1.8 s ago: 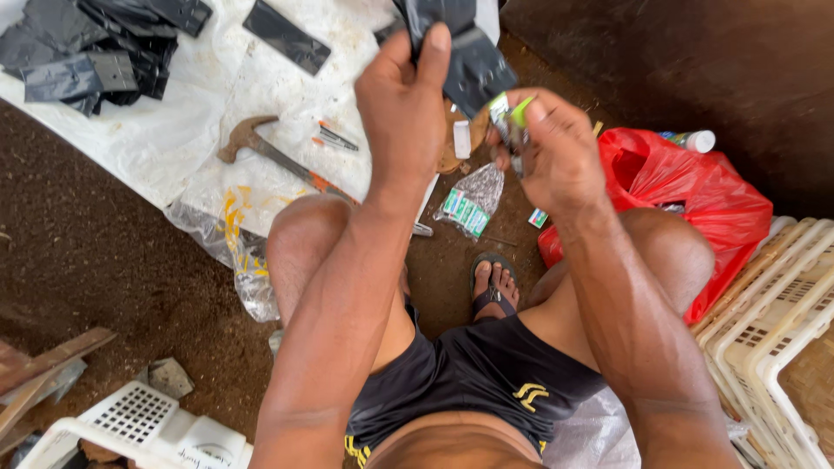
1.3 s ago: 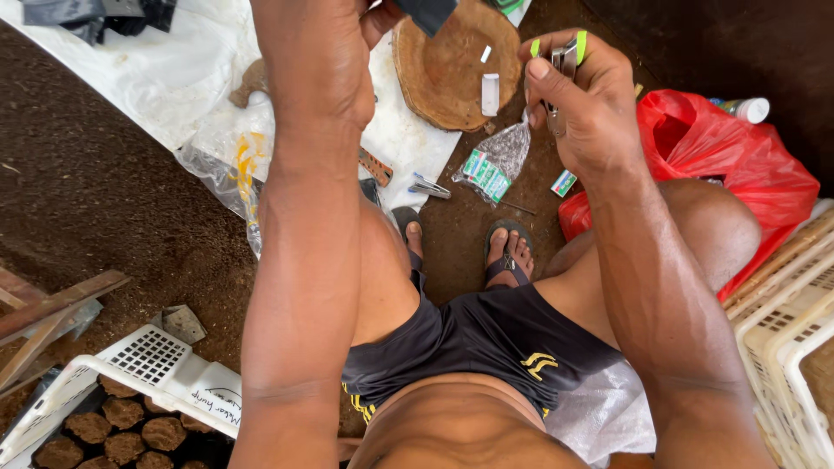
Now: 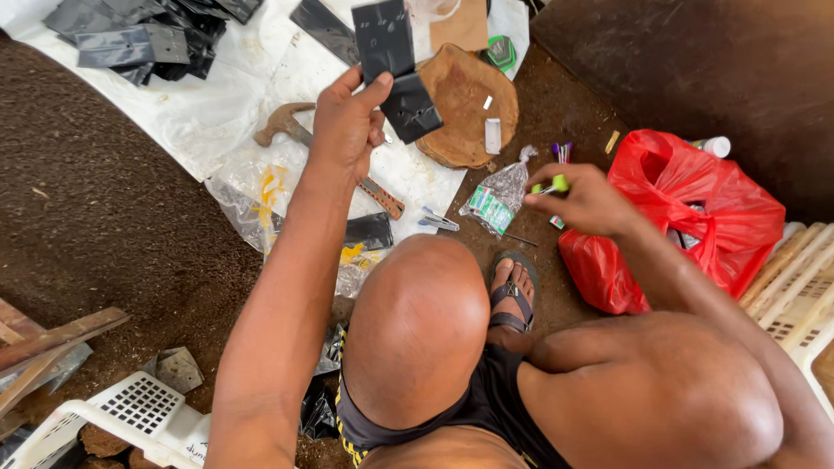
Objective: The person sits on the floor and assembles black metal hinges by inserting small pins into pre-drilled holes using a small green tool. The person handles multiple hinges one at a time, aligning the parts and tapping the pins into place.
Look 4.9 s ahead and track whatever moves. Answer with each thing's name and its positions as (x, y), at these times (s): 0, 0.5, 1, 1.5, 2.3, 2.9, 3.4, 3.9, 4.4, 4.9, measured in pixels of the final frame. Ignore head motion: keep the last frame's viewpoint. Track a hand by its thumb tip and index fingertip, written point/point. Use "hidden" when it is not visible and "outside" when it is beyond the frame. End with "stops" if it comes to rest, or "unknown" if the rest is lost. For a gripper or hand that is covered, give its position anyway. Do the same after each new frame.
bunch of folded black plastic bags: (395, 68) (424, 116) (436, 113) (427, 124) (433, 110) (429, 117) stops
small green-tipped metal stapler: (550, 188) (498, 155) (475, 138) (470, 155) (469, 164) (470, 149) (466, 145) (459, 159) (458, 196) (478, 199)
left hand: (388, 79)/(390, 67) (420, 117)/(422, 115) (437, 94)/(417, 64) (424, 114)/(388, 92) (431, 89)/(422, 74) (433, 100)/(431, 86) (466, 158)/(461, 145) (442, 149)/(447, 154) (461, 171)/(472, 186) (483, 181)/(482, 209)
right hand: (527, 202)/(526, 192) (469, 167)/(477, 145) (447, 140)/(457, 140) (447, 156)/(455, 152) (458, 159)/(456, 150) (465, 148)/(461, 134) (465, 146)/(464, 140) (476, 151)/(479, 148) (490, 171)/(480, 148) (492, 192)/(485, 180)

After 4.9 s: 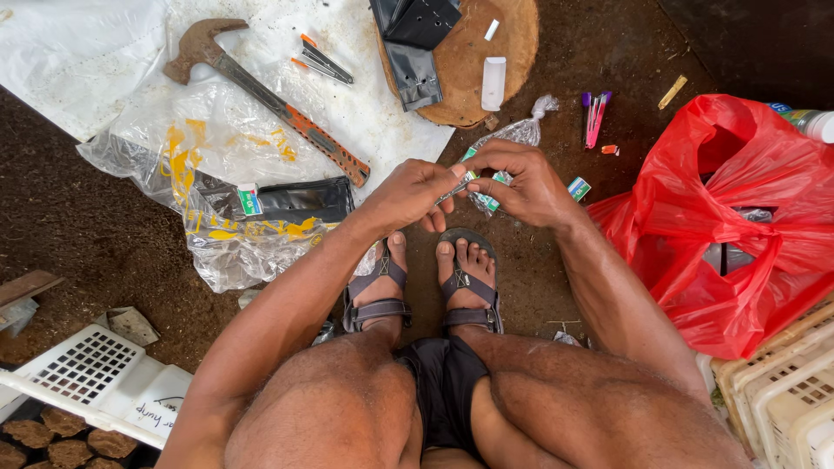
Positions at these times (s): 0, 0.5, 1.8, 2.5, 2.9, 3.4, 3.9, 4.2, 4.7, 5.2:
small green-tipped metal stapler: (451, 191) (459, 203) (430, 229) (414, 219) (394, 206) (390, 188) (400, 193) (404, 196) (403, 199) (406, 192)
small silver strip of staples: (491, 29) (491, 29) (491, 29) (502, 54) (505, 55) (498, 51) (435, 158) (418, 187) (418, 192) (417, 185)
left hand: (461, 169)/(457, 198) (462, 204)/(457, 223) (429, 248)/(439, 222) (415, 238)/(423, 215) (396, 212)/(401, 188) (391, 202)/(398, 177) (392, 196)/(405, 184) (399, 201)/(409, 190) (401, 208)/(411, 192) (402, 199)/(409, 187)
right hand: (469, 188)/(463, 169) (465, 211)/(463, 200) (512, 42)/(505, 31) (512, 63)/(512, 53) (517, 68)/(514, 42) (510, 52)/(510, 47) (444, 165)/(441, 158) (430, 195)/(422, 179) (432, 198)/(424, 185) (431, 195)/(419, 177)

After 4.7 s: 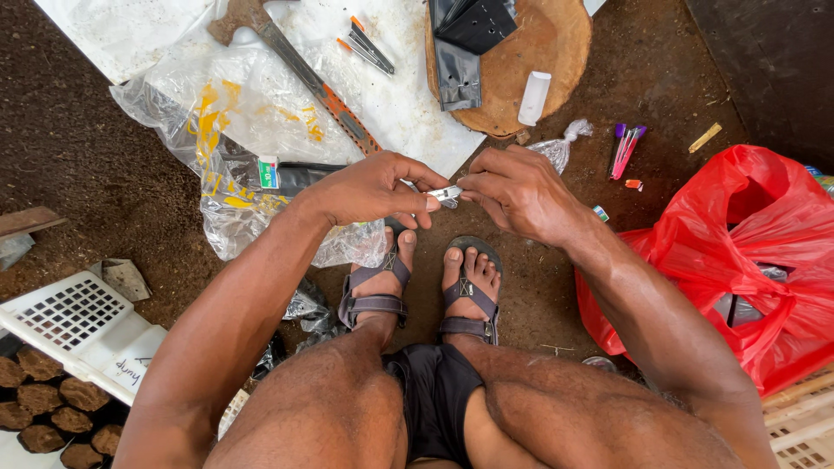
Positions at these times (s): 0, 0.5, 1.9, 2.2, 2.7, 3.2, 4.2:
small green-tipped metal stapler: (438, 195) (442, 190) (424, 191) (429, 193) (443, 185) (450, 177) (449, 208)
left hand: (435, 204)/(446, 191) (439, 194)/(446, 185) (438, 212)/(425, 182) (436, 219)/(430, 201) (445, 197)/(435, 202) (449, 199)/(455, 166) (451, 183)/(467, 175)
right hand: (467, 200)/(462, 186) (465, 197)/(457, 177) (453, 197)/(446, 171) (454, 185)/(448, 168) (467, 195)/(461, 165) (447, 197)/(450, 186) (466, 182)/(467, 182)

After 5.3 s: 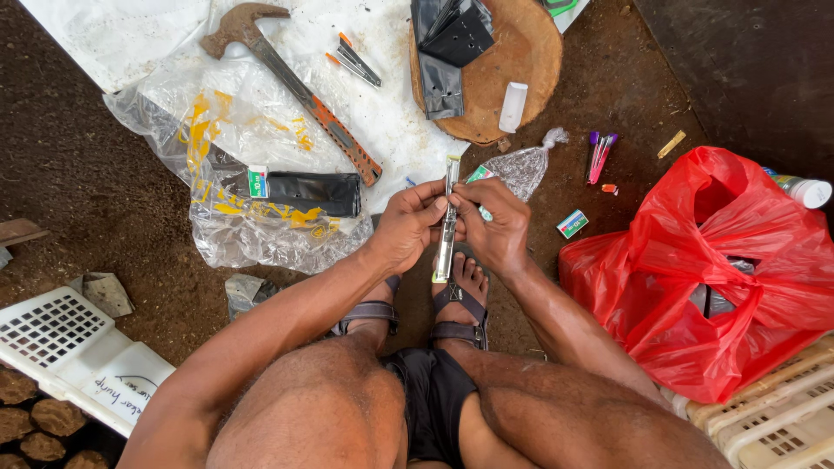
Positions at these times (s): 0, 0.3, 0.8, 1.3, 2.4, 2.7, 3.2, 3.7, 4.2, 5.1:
bunch of folded black plastic bags: (448, 50) (448, 50) (448, 50) (448, 50) (482, 83) (555, 135) outside hidden outside outside
small green-tipped metal stapler: (447, 221) (447, 207) (494, 200) (481, 117) (536, 90) (678, 136) hidden hidden outside (821, 164)
left hand: (444, 198)/(459, 187) (436, 185)/(454, 170) (476, 220)/(486, 203) (436, 121)/(410, 98) (470, 130)/(440, 34) (538, 97)/(590, 18) outside unknown
right hand: (454, 198)/(455, 190) (480, 206)/(485, 161) (468, 201)/(465, 187) (462, 125)/(466, 120) (497, 90)/(499, 78) (601, 129)/(604, 110) unknown

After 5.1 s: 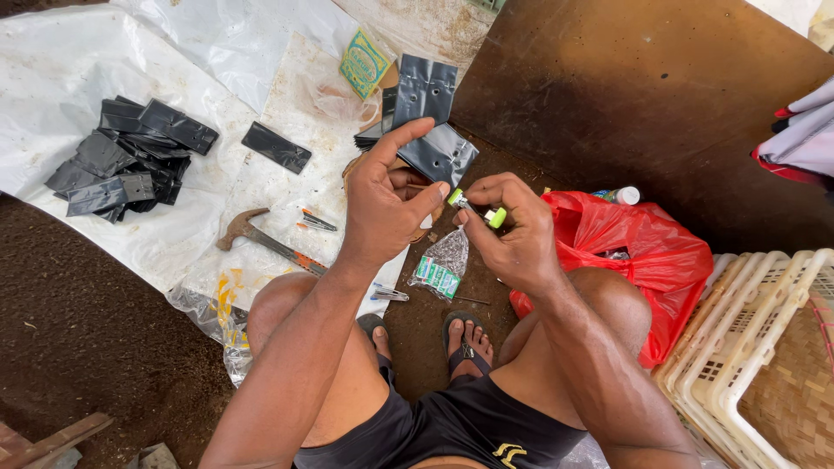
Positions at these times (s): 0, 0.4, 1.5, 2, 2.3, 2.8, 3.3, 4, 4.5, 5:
bunch of folded black plastic bags: (426, 120) (428, 119) (403, 67) (425, 92) (443, 102) (479, 118) (495, 175) (502, 192) (497, 175) (463, 150)
small green-tipped metal stapler: (476, 208) (486, 199) (490, 160) (504, 192) (507, 196) (578, 190) (579, 212) (573, 212) (588, 202) (545, 217)
left hand: (446, 187)/(432, 121) (458, 191)/(434, 121) (461, 141)/(412, 65) (476, 168)/(437, 89) (472, 173)/(449, 109) (477, 148)/(482, 113) (482, 166)/(492, 144) (500, 186)/(510, 162) (501, 204)/(507, 163) (474, 197)/(469, 140)
right hand: (463, 211)/(474, 199) (471, 201)/(480, 189) (471, 163)/(490, 152) (484, 195)/(492, 186) (494, 198)/(506, 188) (535, 193)/(560, 157) (530, 206)/(539, 198) (533, 206)/(536, 219) (539, 200)/(544, 211) (526, 228)/(534, 210)

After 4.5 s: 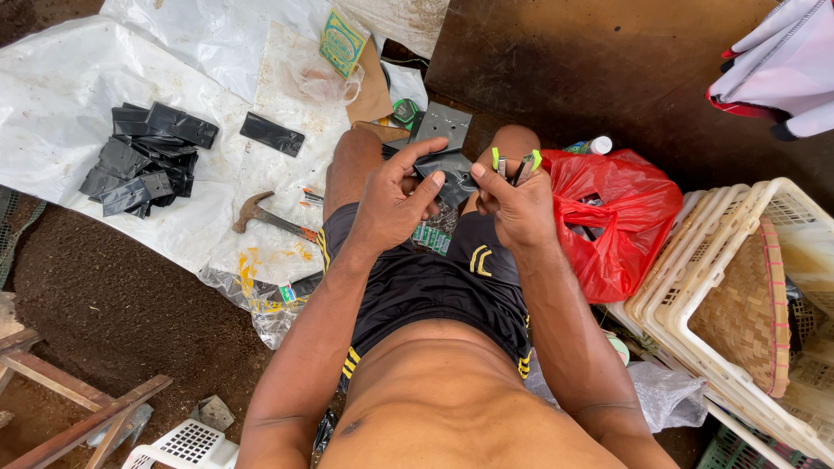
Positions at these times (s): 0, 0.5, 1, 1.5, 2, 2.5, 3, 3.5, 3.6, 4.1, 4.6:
bunch of folded black plastic bags: (440, 154) (410, 136) (371, 184) (367, 188) (374, 178) (390, 173) (399, 172) (401, 169) (401, 167) (403, 171) (406, 176)
small green-tipped metal stapler: (515, 168) (485, 183) (421, 227) (410, 232) (411, 229) (426, 237) (429, 241) (430, 237) (429, 234) (430, 233) (457, 222)
left hand: (442, 179)/(444, 143) (420, 175)/(410, 129) (385, 217)/(368, 176) (388, 237)/(366, 183) (394, 232)/(376, 174) (410, 236)/(399, 167) (413, 237)/(407, 165) (414, 238)/(412, 166) (414, 239)/(412, 168) (416, 240)/(414, 170) (421, 243)/(412, 167)
right hand: (475, 170)/(481, 179) (470, 194)/(477, 178) (415, 234)/(422, 224) (401, 236)/(410, 221) (423, 237)/(428, 194) (442, 240)/(417, 214) (439, 241)/(419, 216) (436, 238)/(422, 218) (435, 236)/(422, 220) (435, 237)/(424, 218) (455, 233)/(439, 215)

